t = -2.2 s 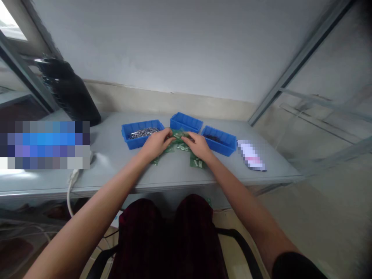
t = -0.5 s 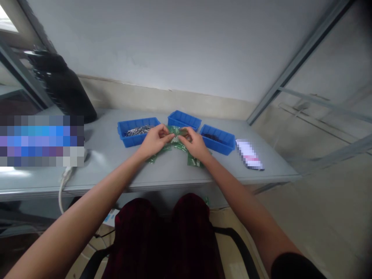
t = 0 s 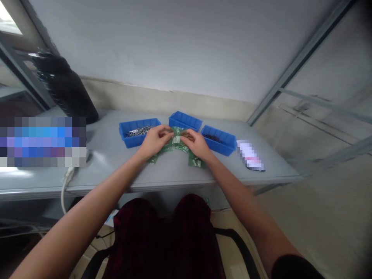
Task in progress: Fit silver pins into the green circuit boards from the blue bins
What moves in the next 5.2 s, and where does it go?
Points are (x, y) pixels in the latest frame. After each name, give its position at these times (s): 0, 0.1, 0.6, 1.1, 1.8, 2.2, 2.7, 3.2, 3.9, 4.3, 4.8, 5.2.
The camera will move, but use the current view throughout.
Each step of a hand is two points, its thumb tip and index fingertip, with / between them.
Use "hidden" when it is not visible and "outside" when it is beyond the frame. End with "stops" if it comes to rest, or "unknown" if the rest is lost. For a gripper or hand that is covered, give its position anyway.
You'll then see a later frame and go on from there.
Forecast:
left hand: (174, 134)/(172, 134) (174, 134)/(172, 135) (173, 132)/(175, 132) (175, 135)/(175, 130) (172, 136)/(176, 136) (175, 137)/(176, 135) (174, 136)/(174, 132) (173, 133)/(176, 133) (175, 136)/(175, 130) (172, 135)/(174, 136) (174, 135)/(175, 132) (173, 135)/(173, 126)
right hand: (180, 137)/(180, 137) (180, 137)/(181, 138) (184, 133)/(179, 132) (183, 136)/(180, 131) (187, 134)/(181, 134) (188, 135)/(180, 134) (183, 136)/(181, 136) (184, 134)/(180, 133) (182, 136)/(180, 134) (184, 135)/(178, 133) (184, 136)/(178, 135) (186, 138)/(181, 140)

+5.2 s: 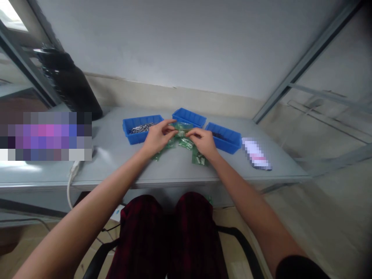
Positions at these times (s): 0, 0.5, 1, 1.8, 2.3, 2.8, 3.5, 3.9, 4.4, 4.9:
left hand: (177, 133)/(177, 124) (181, 138)/(183, 138) (179, 134)/(178, 132) (180, 133)/(173, 139) (178, 134)/(177, 137) (175, 132)/(181, 126) (178, 134)/(178, 130) (176, 132)/(180, 129) (179, 134)/(183, 125) (178, 132)/(180, 130)
right hand: (190, 136)/(185, 138) (181, 142)/(179, 130) (184, 135)/(184, 134) (187, 131)/(189, 137) (186, 131)/(196, 141) (192, 128)/(186, 131) (186, 136)/(183, 138) (189, 133)/(184, 135) (178, 142)/(179, 128) (186, 134)/(184, 132)

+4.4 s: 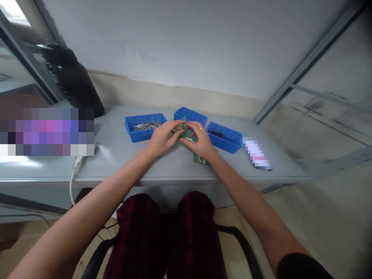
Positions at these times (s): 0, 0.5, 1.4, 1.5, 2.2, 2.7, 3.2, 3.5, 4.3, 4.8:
left hand: (181, 132)/(185, 123) (180, 130)/(182, 129) (178, 129)/(183, 126) (179, 130)/(183, 126) (181, 130)/(181, 131) (182, 134)/(186, 133) (183, 132)/(181, 131) (183, 133)/(184, 133) (181, 132)/(184, 120) (181, 131)/(181, 132)
right hand: (179, 140)/(181, 126) (188, 133)/(185, 130) (193, 134)/(184, 126) (192, 134)/(184, 126) (193, 131)/(186, 134) (182, 139)/(182, 127) (187, 133)/(184, 131) (189, 130)/(189, 123) (187, 133)/(187, 126) (191, 128)/(191, 132)

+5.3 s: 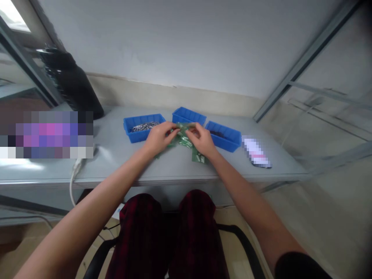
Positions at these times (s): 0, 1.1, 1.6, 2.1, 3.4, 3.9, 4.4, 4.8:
left hand: (178, 131)/(179, 131) (179, 132)/(180, 130) (179, 131)/(181, 130) (180, 134)/(185, 132) (179, 132)/(181, 131) (178, 131)/(182, 129) (180, 133)/(182, 133) (182, 135)/(186, 132)

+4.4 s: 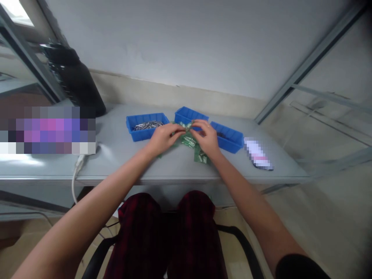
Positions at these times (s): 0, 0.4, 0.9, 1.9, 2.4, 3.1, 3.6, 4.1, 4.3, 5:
left hand: (183, 133)/(185, 133) (185, 135)/(189, 132) (182, 131)/(181, 130) (181, 130)/(184, 128) (185, 134)/(189, 130) (179, 128)/(181, 127) (180, 129)/(185, 124) (182, 131)/(186, 129) (183, 133)/(187, 130) (180, 132)/(185, 124)
right hand: (190, 130)/(190, 127) (187, 133)/(185, 126) (188, 132)/(186, 130) (191, 130)/(190, 130) (183, 137)/(183, 128) (189, 130)/(184, 128) (189, 131)/(187, 122) (186, 133)/(188, 128) (182, 137)/(183, 126) (190, 131)/(188, 127)

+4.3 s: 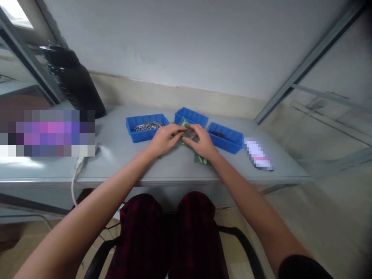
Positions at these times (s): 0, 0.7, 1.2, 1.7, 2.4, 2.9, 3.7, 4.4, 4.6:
small translucent green bag of parts: (186, 128) (186, 127) (187, 129) (186, 128) (187, 131) (186, 128) (186, 128) (186, 128) (197, 108)
left hand: (182, 134)/(187, 131) (180, 132)/(184, 124) (182, 132)/(181, 133) (182, 133)/(181, 134) (180, 129)/(185, 125) (180, 131)/(185, 123) (183, 133)/(186, 133) (179, 128)/(179, 124) (178, 132)/(180, 131)
right hand: (182, 138)/(182, 127) (190, 131)/(188, 128) (190, 131)/(189, 131) (189, 131)/(190, 134) (191, 129)/(184, 125) (190, 132)/(187, 126) (182, 140)/(182, 126) (192, 125)/(188, 125) (198, 112)/(197, 108)

